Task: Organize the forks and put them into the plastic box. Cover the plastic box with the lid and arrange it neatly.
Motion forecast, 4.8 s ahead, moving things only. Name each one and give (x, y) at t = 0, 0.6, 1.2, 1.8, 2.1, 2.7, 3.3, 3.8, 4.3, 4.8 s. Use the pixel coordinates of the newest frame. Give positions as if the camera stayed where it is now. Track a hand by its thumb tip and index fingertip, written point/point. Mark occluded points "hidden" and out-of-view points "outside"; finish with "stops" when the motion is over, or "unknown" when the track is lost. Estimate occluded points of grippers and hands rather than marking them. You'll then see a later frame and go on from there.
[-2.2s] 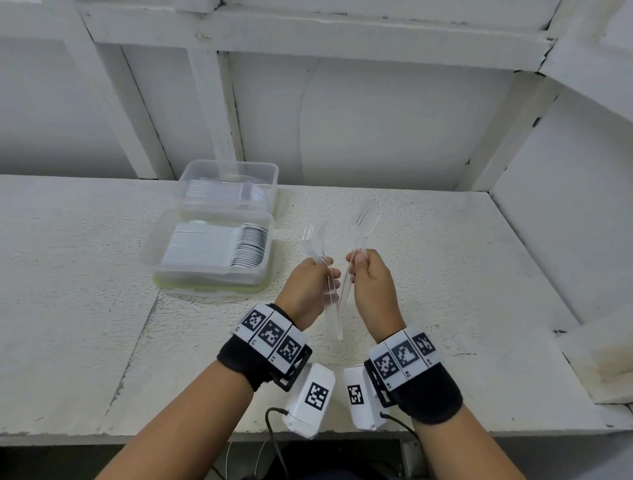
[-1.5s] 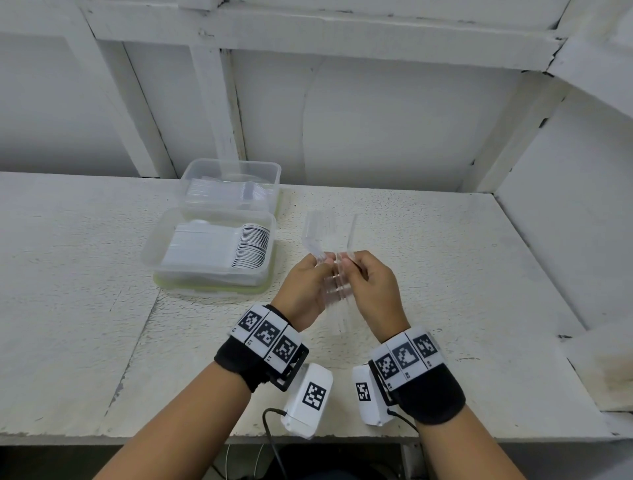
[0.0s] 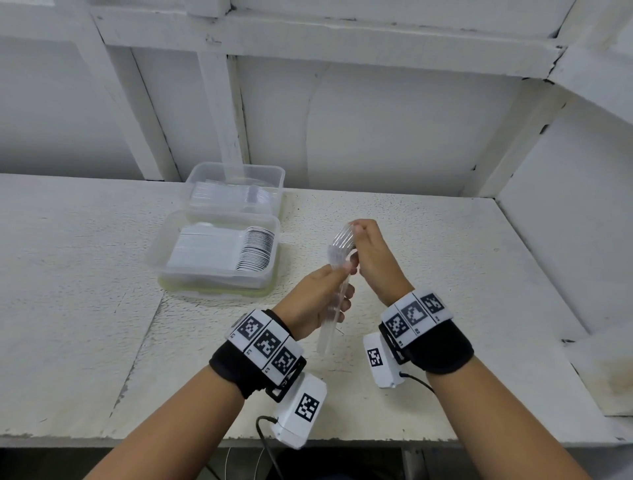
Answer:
bunch of clear plastic forks: (334, 287) (310, 241) (272, 212) (235, 165) (235, 170) (238, 182) hidden hidden hidden hidden
left hand: (354, 266)/(358, 275) (325, 259)/(302, 263) (272, 221)/(240, 219) (207, 161)/(198, 171) (213, 171)/(225, 176) (221, 180)/(222, 184) (220, 171)/(221, 179) (216, 172)/(222, 178) (179, 168)/(184, 176) (166, 224)/(164, 230)
right hand: (357, 224)/(345, 225) (324, 245)/(317, 222) (298, 205)/(286, 197) (269, 164)/(262, 161) (264, 170)/(256, 168) (255, 179)/(252, 181) (252, 180)/(254, 181) (251, 178)/(258, 188) (278, 162)/(274, 170) (271, 239)/(279, 235)

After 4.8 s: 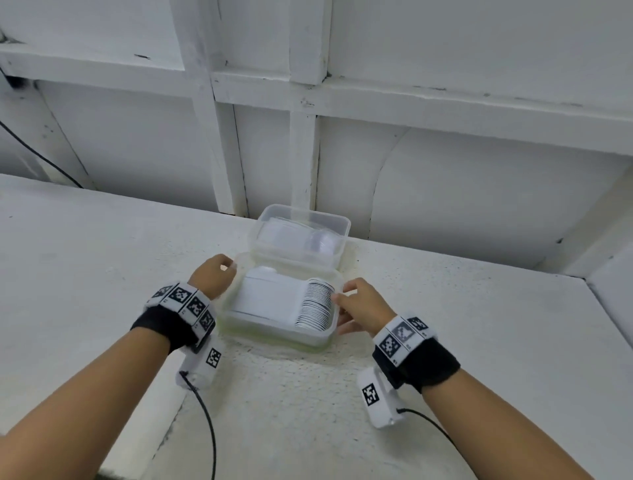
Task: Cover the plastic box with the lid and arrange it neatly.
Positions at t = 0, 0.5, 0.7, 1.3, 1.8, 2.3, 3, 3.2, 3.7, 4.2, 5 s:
plastic box of white cutlery: (282, 302) (402, 349) (437, 381) (435, 392) (435, 392) (435, 392) (435, 392) (435, 392) (444, 394) (443, 394) (447, 391)
clear lid with green rim: (277, 336) (277, 336) (277, 336) (283, 316) (378, 334) (458, 367) (444, 376) stops
left hand: (234, 263)/(231, 267) (342, 308)/(337, 309) (375, 338)/(366, 336) (279, 345)/(295, 329) (352, 298)/(365, 284) (364, 308)/(367, 309) (374, 321)/(370, 317) (375, 321)/(360, 318) (366, 335)/(360, 327) (370, 341)/(360, 324) (410, 426)/(415, 359)
right hand: (332, 294)/(339, 289) (469, 336)/(463, 328) (503, 370)/(500, 359) (438, 367)/(436, 336) (390, 334)/(397, 309) (532, 334)/(522, 328) (506, 357)/(501, 346) (503, 355)/(505, 350) (511, 360)/(506, 374) (502, 359)/(504, 359) (440, 339)/(441, 329)

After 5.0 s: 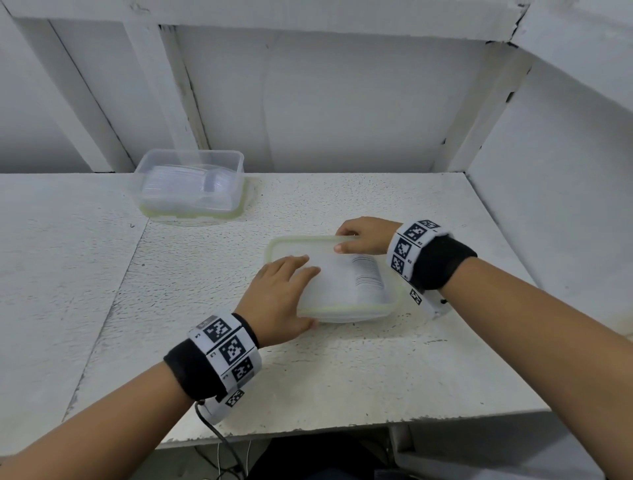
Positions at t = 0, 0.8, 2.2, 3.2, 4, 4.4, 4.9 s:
plastic box of white cutlery: (334, 287) (358, 268) (384, 247) stops
plastic box of clear forks: (191, 183) (191, 183) (193, 178) (218, 269) stops
clear lid with green rim: (332, 275) (358, 257) (389, 236) stops
clear lid with green rim: (191, 211) (191, 211) (191, 211) (191, 211) (190, 163) (208, 237) (209, 251)
left hand: (313, 326)/(313, 270) (297, 239)/(296, 235) (133, 173)/(136, 166) (129, 185)/(131, 189) (124, 178)/(125, 165) (133, 242)/(141, 235) (141, 237)/(144, 235)
right hand: (334, 247)/(339, 239) (401, 237)/(406, 229) (242, 171)/(239, 168) (242, 173)/(253, 174) (261, 162)/(252, 144) (291, 235)/(272, 231) (267, 238)/(279, 222)

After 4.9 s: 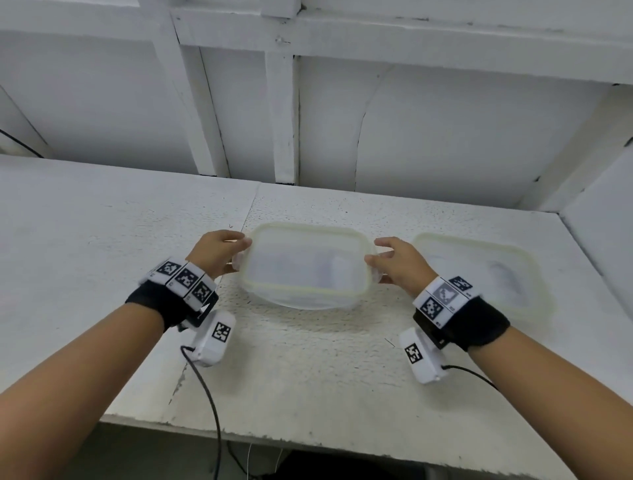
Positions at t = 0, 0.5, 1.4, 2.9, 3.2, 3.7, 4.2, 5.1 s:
plastic box of clear forks: (306, 276) (306, 276) (306, 276) (304, 274) (304, 273) (310, 272) (310, 270) (304, 249)
clear lid with green rim: (306, 260) (305, 264) (307, 262) (308, 258) (307, 257) (311, 258) (310, 258) (303, 230)
left hand: (250, 239)/(249, 236) (248, 243)/(247, 241) (250, 243)/(248, 235) (250, 239)/(245, 246) (249, 241)/(247, 244) (296, 289)/(295, 247) (300, 298)/(298, 249) (251, 226)/(250, 233)
right hand: (363, 256)/(372, 242) (361, 260)/(368, 246) (364, 259)/(368, 251) (361, 255)/(371, 258) (362, 261)/(364, 266) (337, 227)/(344, 211) (317, 233)/(324, 236) (350, 239)/(354, 229)

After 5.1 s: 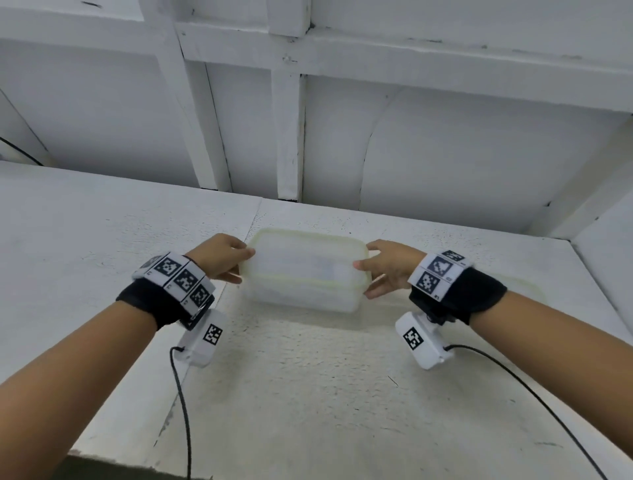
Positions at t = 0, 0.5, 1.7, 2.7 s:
plastic box of white cutlery: (494, 322) (494, 322) (481, 319) (285, 270)
plastic box of clear forks: (306, 276) (300, 214) stops
clear lid with green rim: (500, 302) (500, 302) (484, 308) (285, 259)
clear lid with green rim: (306, 259) (300, 202) stops
left hand: (251, 251)/(250, 257) (250, 209)/(255, 199) (421, 281)/(417, 265) (234, 239)/(238, 231)
right hand: (354, 269)/(359, 255) (342, 213)/(347, 200) (529, 305)/(536, 301) (338, 256)/(346, 250)

